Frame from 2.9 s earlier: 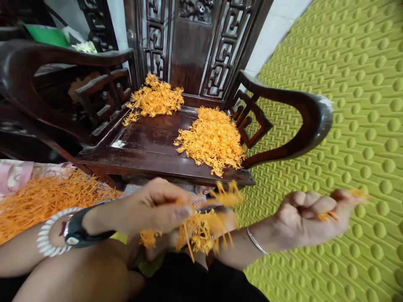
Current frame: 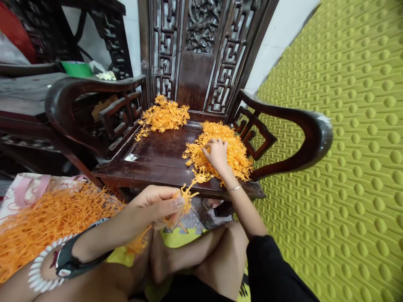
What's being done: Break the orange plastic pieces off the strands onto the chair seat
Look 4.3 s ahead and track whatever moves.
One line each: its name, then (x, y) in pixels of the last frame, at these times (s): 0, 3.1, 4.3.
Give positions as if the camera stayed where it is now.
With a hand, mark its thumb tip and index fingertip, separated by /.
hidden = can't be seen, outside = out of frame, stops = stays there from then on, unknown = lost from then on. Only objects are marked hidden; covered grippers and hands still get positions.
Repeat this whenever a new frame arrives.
bunch of orange plastic strands: (179, 201) hidden (194, 220)
right hand: (203, 145)/(204, 150) (192, 170)/(190, 152) (212, 212)/(212, 203)

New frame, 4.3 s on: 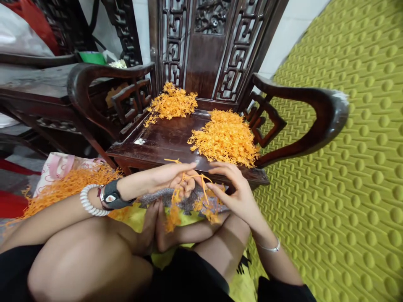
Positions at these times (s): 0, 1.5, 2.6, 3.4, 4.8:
bunch of orange plastic strands: (192, 191) (219, 190) (167, 186) (190, 184) (193, 184)
left hand: (200, 164)/(202, 188) (208, 193)/(205, 201) (177, 174)/(184, 182) (201, 171)/(194, 185) (189, 185)/(183, 203)
right hand: (210, 187)/(211, 179) (220, 177)/(207, 177) (250, 158)/(247, 156) (206, 188)/(185, 161) (302, 140)/(258, 153)

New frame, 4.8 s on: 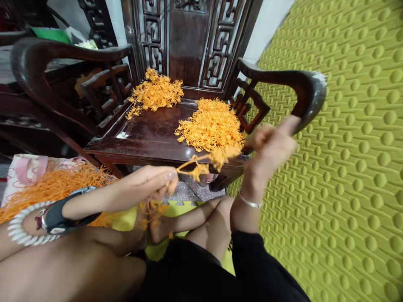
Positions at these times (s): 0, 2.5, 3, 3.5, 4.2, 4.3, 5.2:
bunch of orange plastic strands: (179, 174) (161, 164) (159, 157) (175, 171) (200, 198) (198, 203) (206, 195)
left hand: (175, 176)/(170, 195) (179, 146)/(177, 152) (179, 134)/(177, 155) (199, 164)/(192, 178) (198, 197)/(187, 207) (196, 199)/(188, 210) (197, 196)/(191, 212)

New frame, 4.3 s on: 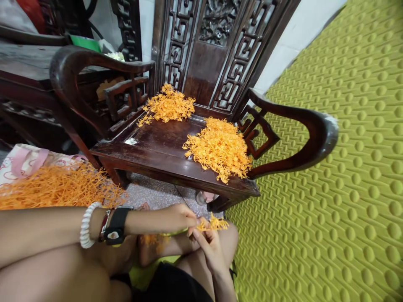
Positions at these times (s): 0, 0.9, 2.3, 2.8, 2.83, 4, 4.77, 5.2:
bunch of orange plastic strands: (200, 226) (215, 222) (193, 208) (190, 210) (190, 213) (165, 184) (153, 168) (161, 174)
left hand: (199, 222)/(189, 233) (205, 222)/(197, 239) (183, 207)/(161, 222) (183, 206)/(157, 225) (185, 207)/(157, 225) (167, 172)/(139, 195) (157, 153)/(147, 169) (169, 161)/(153, 180)
right hand: (194, 229)/(191, 233) (215, 215)/(213, 220) (207, 196)/(202, 199) (202, 197)/(193, 198) (203, 197)/(193, 199) (244, 151)/(233, 162) (203, 134)/(200, 139) (204, 162)/(190, 168)

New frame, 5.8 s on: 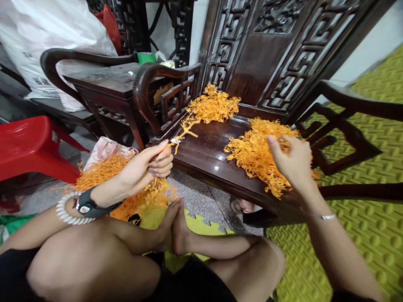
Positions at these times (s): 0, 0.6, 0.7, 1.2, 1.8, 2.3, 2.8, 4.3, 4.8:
bunch of orange plastic strands: (167, 155) (194, 165) (206, 166) (285, 187) (274, 185) (248, 169) (268, 211) (240, 233) (241, 233)
left hand: (167, 142)/(157, 161) (192, 125)/(197, 135) (205, 128)/(213, 133) (228, 172)/(231, 174) (248, 200)/(251, 181) (250, 153)/(251, 165) (247, 204)/(234, 213) (224, 228)/(199, 255) (224, 231)/(203, 264)
right hand: (277, 137)/(287, 154) (224, 161)/(218, 152) (212, 182)/(232, 162) unknown

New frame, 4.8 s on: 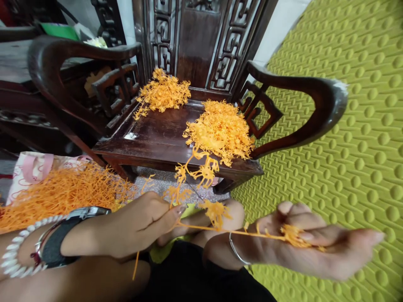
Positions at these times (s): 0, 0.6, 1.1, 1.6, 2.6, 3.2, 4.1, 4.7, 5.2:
bunch of orange plastic strands: (192, 206) (111, 131) (123, 127) (188, 162) (169, 175) (158, 176) (130, 148) (144, 139) (198, 203)
left hand: (177, 210)/(161, 248) (122, 144)/(118, 190) (139, 133)/(147, 172) (187, 171)/(175, 193) (175, 192)/(153, 224) (175, 195)/(144, 226) (147, 160)/(151, 184) (157, 153)/(158, 181) (202, 189)/(180, 203)
right hand: (363, 248)/(322, 247) (217, 117)/(213, 126) (201, 125)/(206, 120) (199, 160)/(194, 178) (251, 191)/(243, 222) (281, 207)/(261, 236) (214, 120)/(218, 132) (201, 115)/(199, 115) (217, 167)/(203, 190)

